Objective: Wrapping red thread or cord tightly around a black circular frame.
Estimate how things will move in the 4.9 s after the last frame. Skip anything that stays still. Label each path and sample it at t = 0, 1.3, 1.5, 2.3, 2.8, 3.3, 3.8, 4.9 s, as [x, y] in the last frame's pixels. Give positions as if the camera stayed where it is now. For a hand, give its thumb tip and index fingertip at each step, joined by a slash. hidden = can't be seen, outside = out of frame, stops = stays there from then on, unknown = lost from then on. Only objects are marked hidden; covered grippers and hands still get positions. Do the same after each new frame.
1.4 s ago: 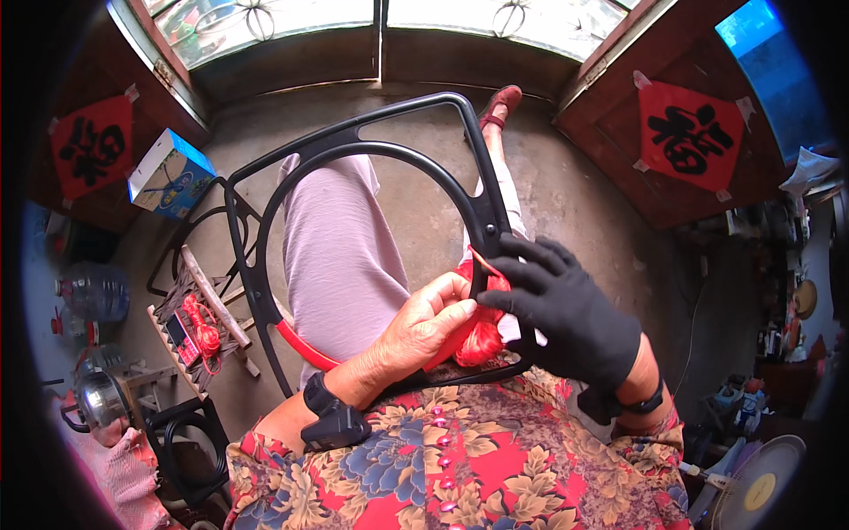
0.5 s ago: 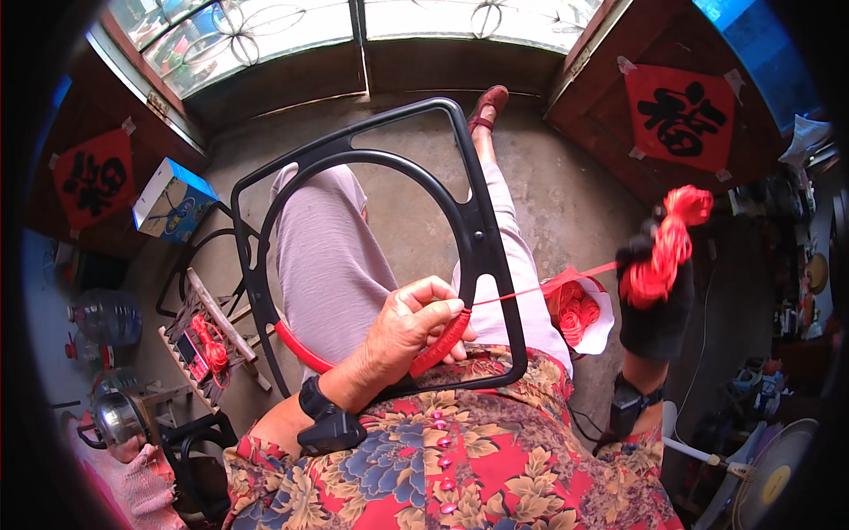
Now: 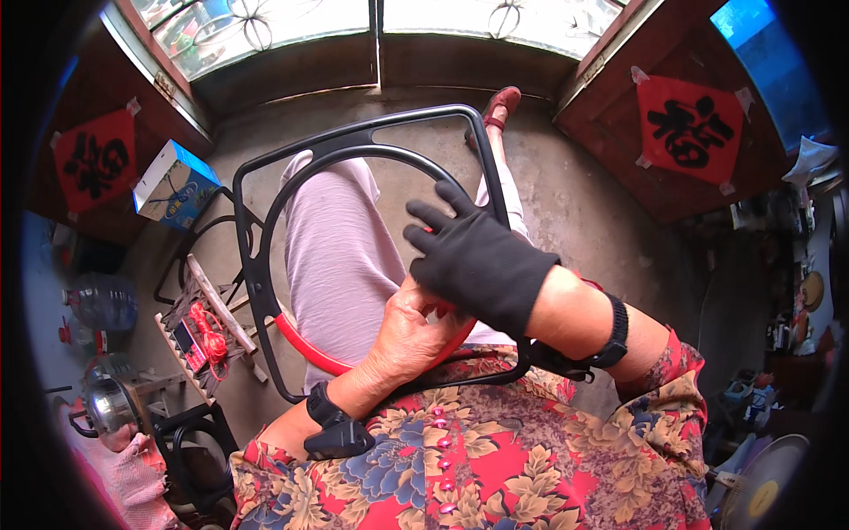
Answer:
bundle of red cord: hidden [689, 298] [676, 264] [467, 293] [537, 344] [663, 317] [466, 227] [545, 331]
right hand: [445, 277]/[426, 259] [704, 295]/[682, 268] [699, 248]/[677, 224] [504, 288]/[484, 258] [538, 367]/[538, 320] [702, 298]/[677, 280] [503, 238]/[483, 202] [552, 350]/[542, 316]

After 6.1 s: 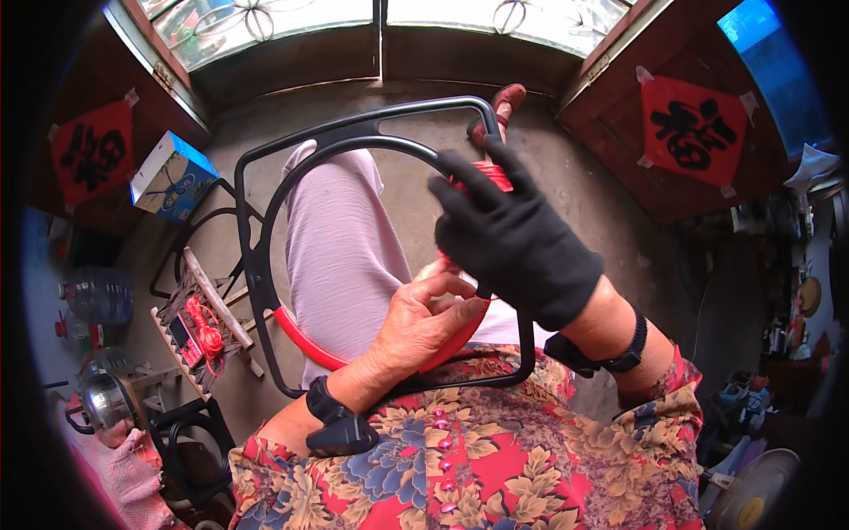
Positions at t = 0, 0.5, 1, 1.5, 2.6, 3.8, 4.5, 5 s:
bundle of red cord: [475, 199] [482, 302] [527, 357] [677, 311] [482, 322] [694, 236] [432, 252] [476, 334]
left hand: [482, 305]/[479, 297] [480, 300]/[477, 302] [480, 298]/[477, 304] [474, 297]/[477, 300] [477, 299]/[477, 301] [460, 298]/[461, 301] [470, 303]/[471, 280] [472, 284]/[473, 286]
right hand: [465, 243]/[456, 231] [517, 292]/[498, 254] [520, 373]/[519, 333] [700, 281]/[680, 252] [524, 318]/[504, 276] [688, 270]/[658, 228] [451, 263]/[426, 232] [497, 343]/[489, 309]

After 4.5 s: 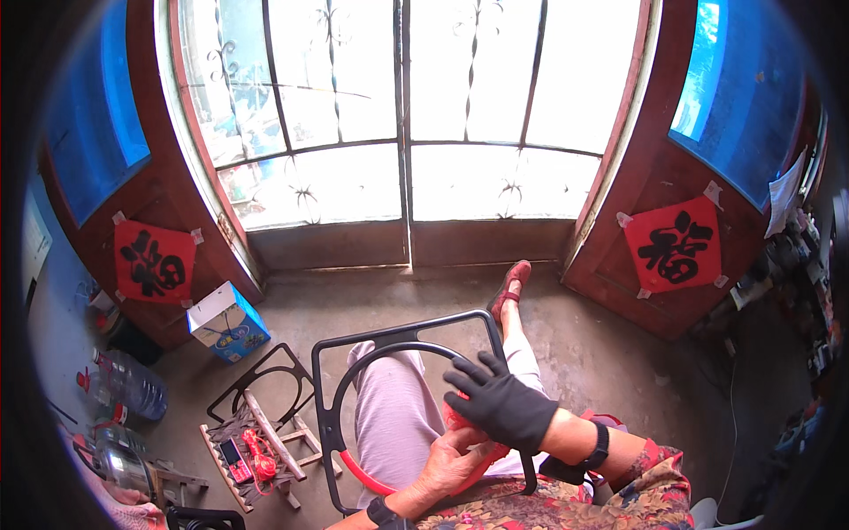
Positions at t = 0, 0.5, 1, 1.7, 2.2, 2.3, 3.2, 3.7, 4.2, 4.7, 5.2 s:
bundle of red cord: [459, 411] [493, 461] [648, 416] [530, 369] [466, 416] [481, 425] [627, 425] [660, 414] [594, 366] [459, 390] [458, 366]
left hand: [490, 444]/[491, 428] [489, 430]/[490, 431] [486, 432]/[490, 438] [484, 436]/[486, 437] [491, 443]/[492, 434] [491, 436]/[492, 436] [484, 434]/[491, 439] [481, 431]/[487, 435] [477, 427]/[481, 431] [476, 430]/[481, 428] [486, 436]/[485, 415]
right hand: [473, 417]/[454, 398] [510, 466]/[500, 443] [654, 414]/[648, 402] [547, 388]/[548, 362] [481, 414]/[467, 401] [504, 419]/[487, 403] [649, 410]/[613, 418] [678, 397]/[668, 390] [603, 367]/[601, 341] [486, 401]/[473, 381] [458, 410]/[457, 405]

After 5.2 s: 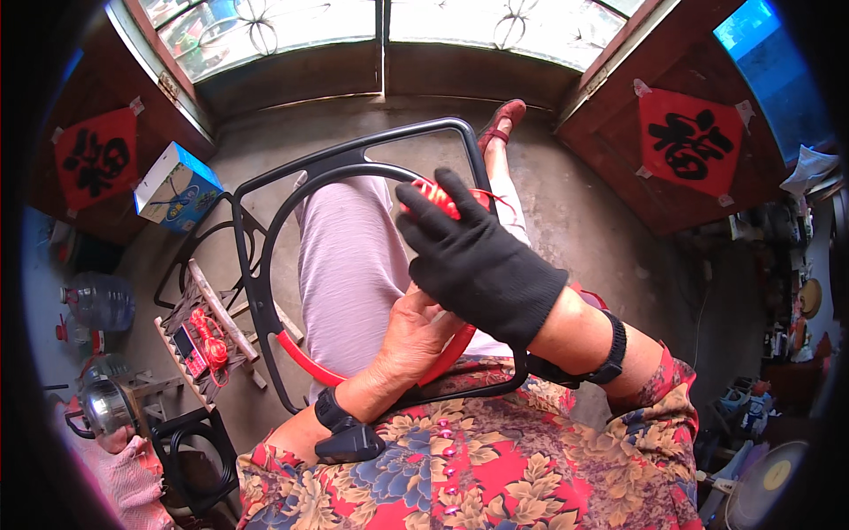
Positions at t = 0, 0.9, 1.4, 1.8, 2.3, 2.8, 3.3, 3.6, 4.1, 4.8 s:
bundle of red cord: [438, 205] [446, 274] [451, 278] [477, 323] [475, 344] stops
left hand: [467, 309]/[468, 279] [459, 304]/[471, 301] [457, 305]/[469, 302] [455, 305]/[465, 300] [459, 297]/[465, 299] [455, 301]/[459, 298] stops
right hand: [434, 270]/[433, 262] [488, 337]/[495, 308] [496, 332]/[496, 323] [506, 346]/[502, 328] [497, 344]/[479, 310] [494, 344]/[480, 309] [494, 342]/[479, 306] stops

